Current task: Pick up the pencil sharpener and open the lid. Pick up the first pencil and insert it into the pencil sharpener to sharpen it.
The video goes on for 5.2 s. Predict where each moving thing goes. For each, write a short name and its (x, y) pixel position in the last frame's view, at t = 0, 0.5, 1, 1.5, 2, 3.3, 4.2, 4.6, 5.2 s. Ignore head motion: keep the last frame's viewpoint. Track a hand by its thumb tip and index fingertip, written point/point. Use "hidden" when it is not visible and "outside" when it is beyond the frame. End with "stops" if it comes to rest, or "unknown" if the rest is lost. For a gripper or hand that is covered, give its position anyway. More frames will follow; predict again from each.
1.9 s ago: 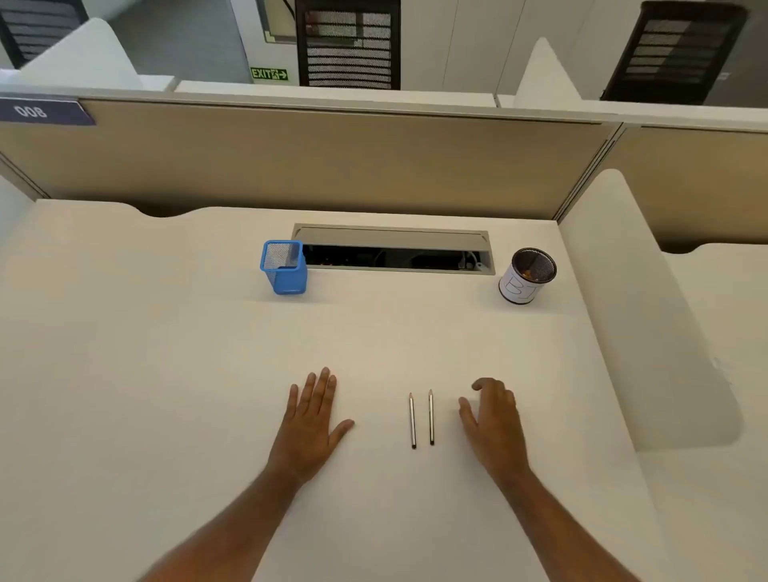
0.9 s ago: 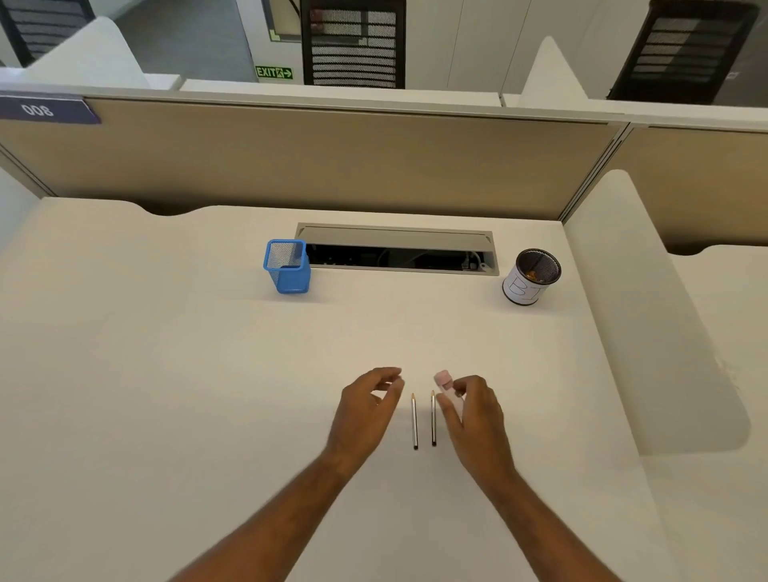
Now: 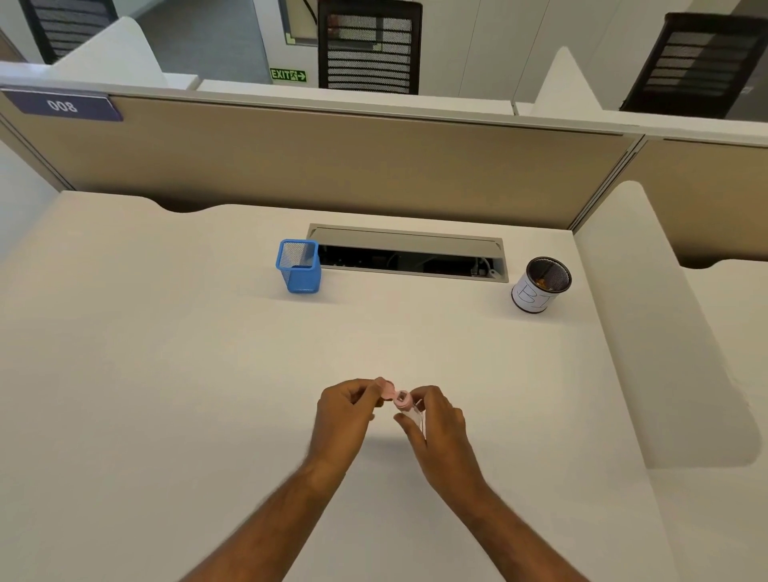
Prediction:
clear pencil sharpener with pink lid: (406, 402) (390, 396) (373, 396) (371, 399) (375, 393) (378, 385) (376, 385) (379, 388) (379, 390)
black and silver pencil: (444, 416) (444, 416) (440, 418) (445, 412) (432, 404) (430, 395) (432, 395) (431, 397) (431, 403)
left hand: (377, 380)/(391, 385) (395, 394)/(388, 379) (380, 395)/(379, 385) (371, 400)/(365, 379) (374, 394)/(366, 377) (377, 392)/(369, 371) (375, 390)/(367, 373) (377, 395)/(370, 376) (378, 395)/(372, 378)
right hand: (401, 413)/(409, 403) (386, 430)/(397, 403) (434, 426)/(451, 435) (448, 433)/(454, 436) (441, 411)/(436, 408) (440, 402)/(434, 398) (440, 401)/(432, 399) (439, 395)/(433, 398) (441, 396)/(434, 418)

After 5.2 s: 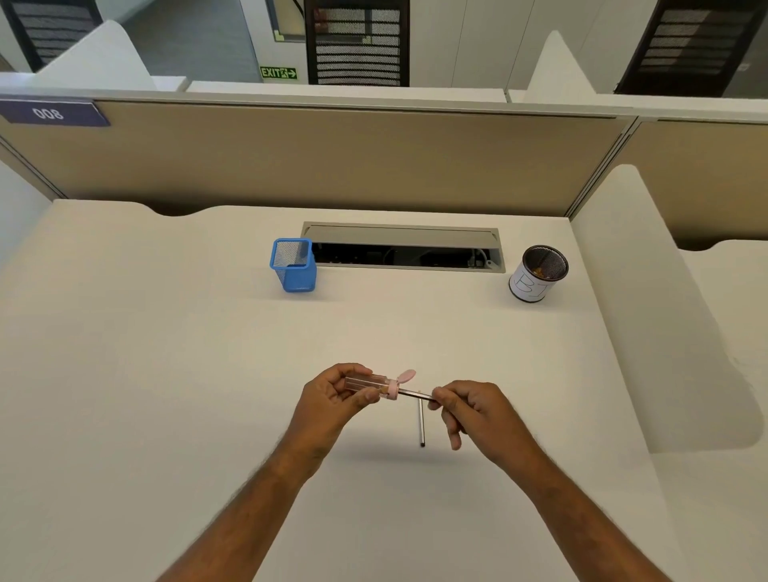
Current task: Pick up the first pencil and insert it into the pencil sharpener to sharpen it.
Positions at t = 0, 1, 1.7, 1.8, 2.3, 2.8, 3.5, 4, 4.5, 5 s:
right hand: (439, 390)/(433, 412) (430, 398)/(419, 395) (436, 380)/(428, 405) (429, 391)/(422, 385) (436, 390)/(434, 416) (429, 399)/(425, 394) (423, 402)/(421, 389) (431, 392)/(426, 421) (430, 401)/(426, 401) (421, 406)/(414, 390)

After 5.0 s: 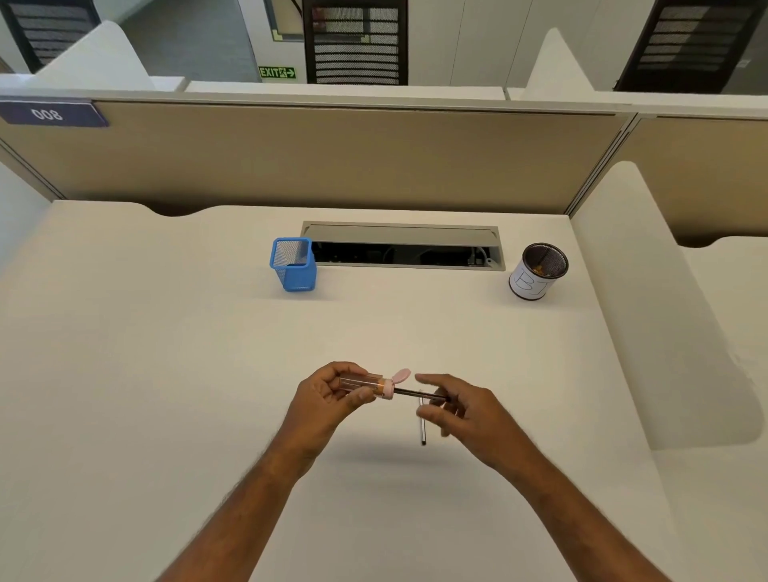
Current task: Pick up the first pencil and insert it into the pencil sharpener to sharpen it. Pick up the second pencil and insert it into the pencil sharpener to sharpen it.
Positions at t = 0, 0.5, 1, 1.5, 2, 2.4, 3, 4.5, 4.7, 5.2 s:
clear pencil sharpener with pink lid: (372, 385) (374, 389) (358, 380) (367, 387) (375, 390) (368, 384) (372, 381) (357, 385) (355, 386) (359, 396)
black and silver pencil: (420, 395) (419, 402) (427, 402) (415, 402) (417, 403) (417, 392) (421, 389) (433, 412) (435, 409) (458, 406)
left hand: (369, 390)/(364, 374) (372, 396)/(367, 379) (363, 385)/(349, 369) (367, 392)/(360, 377) (376, 395)/(370, 378) (370, 386)/(363, 371) (372, 384)/(366, 370) (358, 391)/(350, 375) (362, 389)/(348, 377) (362, 407)/(351, 392)
right hand: (422, 404)/(415, 388) (431, 390)/(428, 419) (437, 392)/(432, 421) (424, 404)/(428, 415) (430, 390)/(425, 423) (430, 399)/(425, 394) (431, 402)/(425, 389) (443, 403)/(441, 437) (447, 407)/(443, 432) (459, 417)/(465, 427)

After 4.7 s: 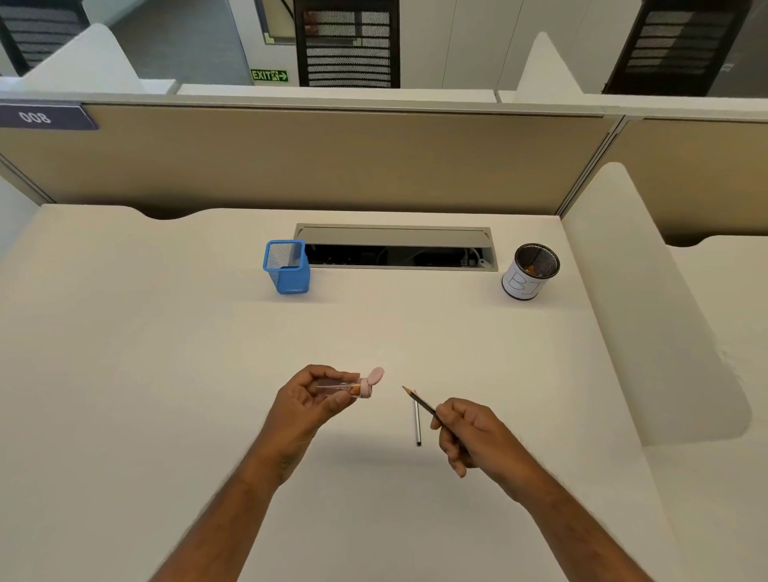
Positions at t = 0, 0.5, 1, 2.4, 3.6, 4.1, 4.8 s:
clear pencil sharpener with pink lid: (349, 388) (354, 398) (353, 402) (349, 388) (358, 388) (358, 385) (367, 387)
black and silver pencil: (430, 409) (452, 406) (451, 401) (446, 381) stops
black and silver pencil: (418, 420) (418, 420) (418, 420) (411, 402) (409, 401) (407, 397) (413, 400)
left hand: (356, 391)/(342, 378) (357, 408)/(346, 393) (354, 413)/(346, 398) (349, 400)/(339, 380) (358, 393)/(346, 376) (356, 388)/(345, 373) (368, 389)/(356, 375)
right hand: (441, 408)/(437, 432) (453, 417)/(459, 427) (447, 405)/(463, 405) (423, 409)/(425, 412) (419, 392)/(410, 406) (426, 392)/(418, 409) (428, 395)/(420, 410)

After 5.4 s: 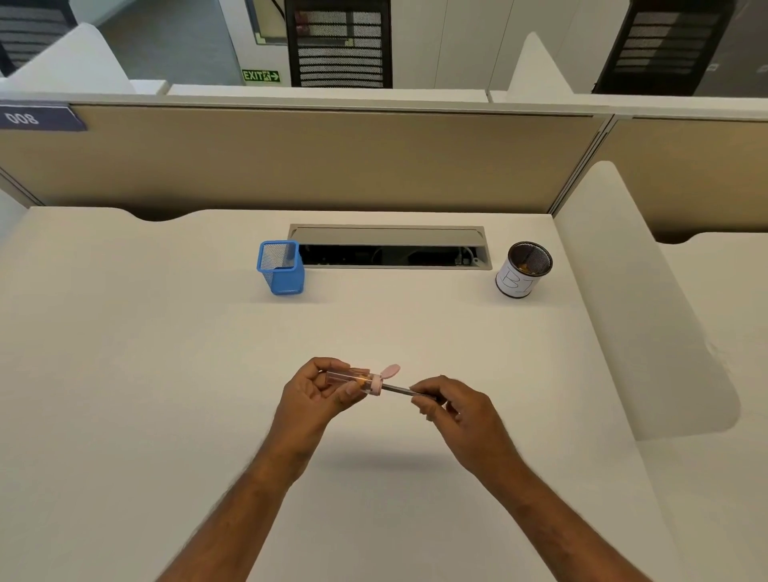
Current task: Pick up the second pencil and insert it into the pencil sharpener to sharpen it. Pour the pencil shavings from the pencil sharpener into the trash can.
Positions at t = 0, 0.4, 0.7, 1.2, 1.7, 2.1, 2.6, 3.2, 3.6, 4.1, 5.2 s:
clear pencil sharpener with pink lid: (360, 380) (364, 386) (361, 382) (362, 384) (367, 387) (362, 384) (363, 386) (365, 388) (361, 388) (334, 378) (347, 398)
black and silver pencil: (409, 391) (412, 397) (411, 392) (408, 395) (412, 398) (412, 395) (409, 395) (411, 402) (405, 400) (418, 405) (419, 402)
left hand: (357, 383)/(346, 370) (362, 388)/(350, 374) (361, 385)/(349, 371) (359, 387)/(349, 373) (365, 389)/(354, 374) (362, 385)/(351, 371) (360, 387)/(352, 373) (365, 389)/(355, 374) (359, 390)/(351, 375) (332, 382)/(325, 368) (346, 404)/(335, 395)
right hand: (418, 398)/(413, 396) (424, 390)/(410, 398) (421, 400)/(415, 399) (414, 393)/(408, 389) (425, 387)/(418, 412) (423, 404)/(419, 399) (420, 398)/(410, 396) (422, 389)/(414, 416) (416, 400)/(414, 411) (431, 409)/(425, 428) (414, 407)/(428, 409)

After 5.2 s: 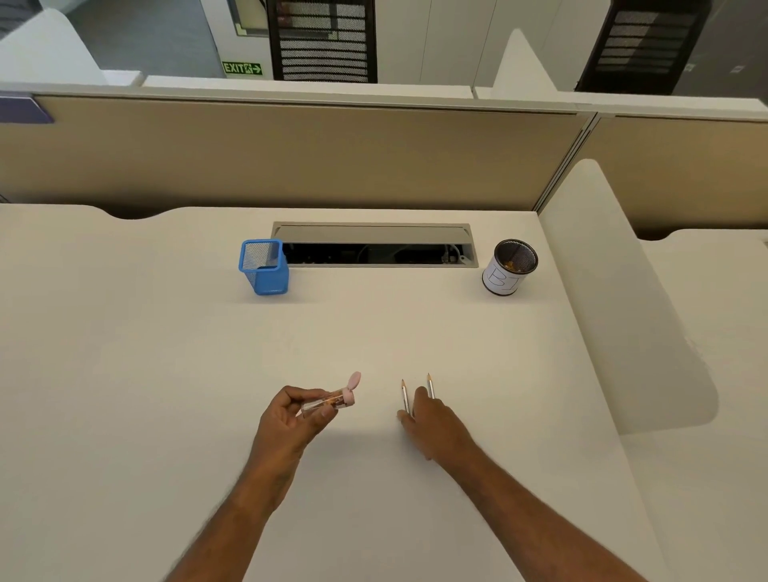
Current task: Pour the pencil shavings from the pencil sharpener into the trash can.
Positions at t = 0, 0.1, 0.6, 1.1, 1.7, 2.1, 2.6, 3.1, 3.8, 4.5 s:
clear pencil sharpener with pink lid: (334, 401) (337, 401) (363, 394) (377, 386) (449, 336) (489, 292) (528, 246) (526, 237) (526, 242) (520, 247)
left hand: (333, 408)/(322, 398) (337, 407)/(325, 398) (356, 396)/(352, 400) (371, 394)/(373, 401) (424, 346)/(422, 343) (493, 283)/(491, 281) (536, 240)/(534, 246) (526, 238)/(529, 238) (520, 239)/(519, 234) (509, 242)/(512, 232)
right hand: (403, 408)/(417, 410) (398, 405)/(410, 400) (377, 396)/(384, 364) (393, 384)/(390, 373) (446, 343)/(445, 331) (492, 292)/(486, 286) (532, 252)/(528, 244) (533, 245)/(528, 237) (537, 251)/(536, 242) (533, 256)/(526, 245)

